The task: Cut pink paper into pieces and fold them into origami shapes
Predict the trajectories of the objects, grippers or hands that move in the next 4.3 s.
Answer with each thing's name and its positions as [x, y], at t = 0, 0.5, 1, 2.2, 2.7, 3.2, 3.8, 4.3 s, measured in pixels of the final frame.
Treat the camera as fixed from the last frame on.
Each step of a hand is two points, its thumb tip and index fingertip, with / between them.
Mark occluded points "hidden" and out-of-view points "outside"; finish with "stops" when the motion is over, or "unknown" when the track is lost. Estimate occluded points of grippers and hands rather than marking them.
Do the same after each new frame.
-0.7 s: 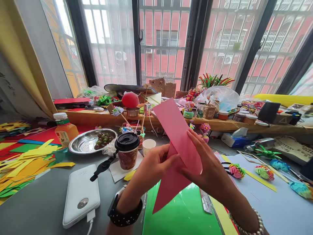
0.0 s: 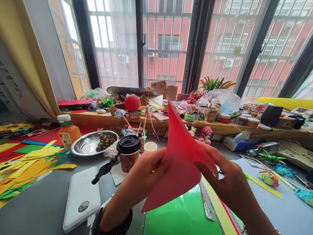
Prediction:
folded pink paper sheet: [176, 170] [169, 164] [169, 195] hidden [161, 211] [170, 227] [172, 224] [177, 227]
small patterned ruler: [207, 202] [207, 202] hidden hidden hidden [195, 189] [176, 202] [179, 215]
left hand: [173, 163]/[179, 162] [152, 160]/[157, 149] [157, 178]/[163, 157] unknown
right hand: [198, 163]/[194, 145] [233, 156]/[222, 152] [211, 185]/[206, 161] [210, 213]/[194, 201] [231, 206]/[221, 188] [229, 194]/[219, 184] [192, 183]/[191, 162] [200, 192]/[194, 177]

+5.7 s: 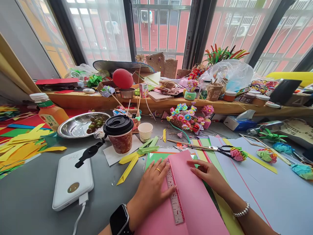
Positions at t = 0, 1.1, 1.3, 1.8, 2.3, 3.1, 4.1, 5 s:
folded pink paper sheet: [169, 209] [167, 211] [167, 211] [167, 211] [164, 218] stops
small patterned ruler: [174, 196] [172, 187] [172, 187] [172, 187] [171, 187] [172, 187] hidden [172, 187]
right hand: [192, 168]/[187, 163] [193, 167]/[187, 161] [192, 167]/[187, 161] [192, 166]/[188, 159] [186, 162]/[185, 165] [188, 162]/[185, 164] stops

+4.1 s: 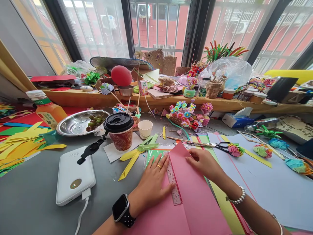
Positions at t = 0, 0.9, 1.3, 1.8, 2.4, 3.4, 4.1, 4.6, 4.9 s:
folded pink paper sheet: [167, 210] [167, 210] [166, 211] [161, 215] [159, 219] [157, 223] [160, 218] [160, 205] [155, 204]
pink paper strip: hidden hidden hidden hidden [164, 164] [166, 173] [195, 189] [193, 185] [192, 182]
small patterned ruler: hidden [173, 181] [172, 182] [172, 184] [174, 195] [173, 195] [172, 182] [175, 192] [176, 201]
right hand: [188, 157]/[185, 159] [189, 158]/[185, 159] [186, 156]/[186, 159] [182, 165]/[177, 170] [185, 174]/[178, 181] [192, 193]/[184, 205] [197, 178]/[201, 186] [196, 174]/[198, 181] [194, 171]/[194, 177]

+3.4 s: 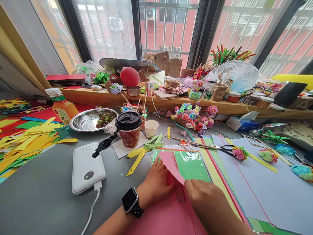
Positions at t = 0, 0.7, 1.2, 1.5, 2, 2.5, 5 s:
folded pink paper sheet: [165, 214] [169, 212] [171, 200] [166, 198] [164, 197] [165, 198] [153, 186]
pink paper strip: [174, 170] [202, 187] [200, 183] [199, 181] [199, 180] [199, 180] hidden
small patterned ruler: [179, 191] [179, 179] [182, 188] [183, 197] hidden hidden [180, 190]
left hand: [180, 181]/[182, 164] [181, 182]/[177, 159] [186, 194]/[184, 167] [186, 203]/[183, 172] unknown
right hand: [199, 190]/[191, 200] [203, 176]/[207, 185] [202, 173]/[203, 180] [200, 170]/[200, 176] stops

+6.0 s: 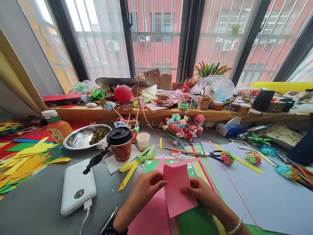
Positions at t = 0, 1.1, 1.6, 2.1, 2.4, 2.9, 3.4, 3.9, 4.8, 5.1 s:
folded pink paper sheet: [153, 212] [153, 212] [153, 212] [153, 212] [150, 212] [147, 204] [149, 190] [144, 154] [151, 181] [149, 180]
pink paper strip: [179, 188] hidden hidden [17, 175] [17, 175] [17, 175] [17, 175] [17, 175] hidden hidden
small patterned ruler: [174, 226] [174, 226] [174, 226] [174, 226] [174, 226] [174, 226] [167, 183] [165, 174] hidden hidden
small silver scissors: [177, 156] [177, 156] [177, 156] [178, 159] [177, 158] [176, 157] [177, 152] [180, 148] [176, 159] [170, 168]
right hand: [183, 191]/[178, 191] [179, 196]/[181, 197] [179, 191]/[180, 194] [186, 163]/[185, 163] [185, 161]/[184, 160] [183, 160]/[181, 158] [174, 153]/[175, 159] [172, 151]/[173, 157] [170, 162]/[173, 173] [167, 176]/[181, 179]

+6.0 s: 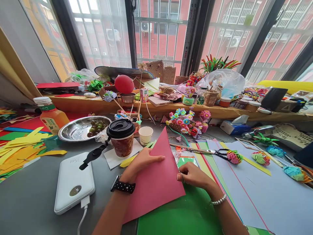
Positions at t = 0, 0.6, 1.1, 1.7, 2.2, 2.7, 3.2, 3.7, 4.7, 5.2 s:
folded pink paper sheet: [156, 183] [156, 183] [155, 183] [156, 184] [156, 184] [156, 185] [157, 186] [157, 188] [160, 191] [161, 193]
left hand: [166, 158]/[161, 161] [165, 157]/[160, 160] [165, 157]/[158, 160] [166, 157]/[161, 160] [166, 158]/[161, 160] [166, 158]/[162, 161] [167, 159]/[160, 162] [167, 159]/[159, 163] [169, 162]/[164, 164] [169, 163]/[163, 165]
right hand: [174, 177]/[190, 177] [174, 172]/[187, 179] [177, 171]/[185, 178] [177, 172]/[186, 177] [177, 172]/[187, 177] [177, 172]/[187, 178] [177, 172]/[186, 177] [177, 172]/[185, 177] [179, 172]/[186, 177] [180, 172]/[187, 177]

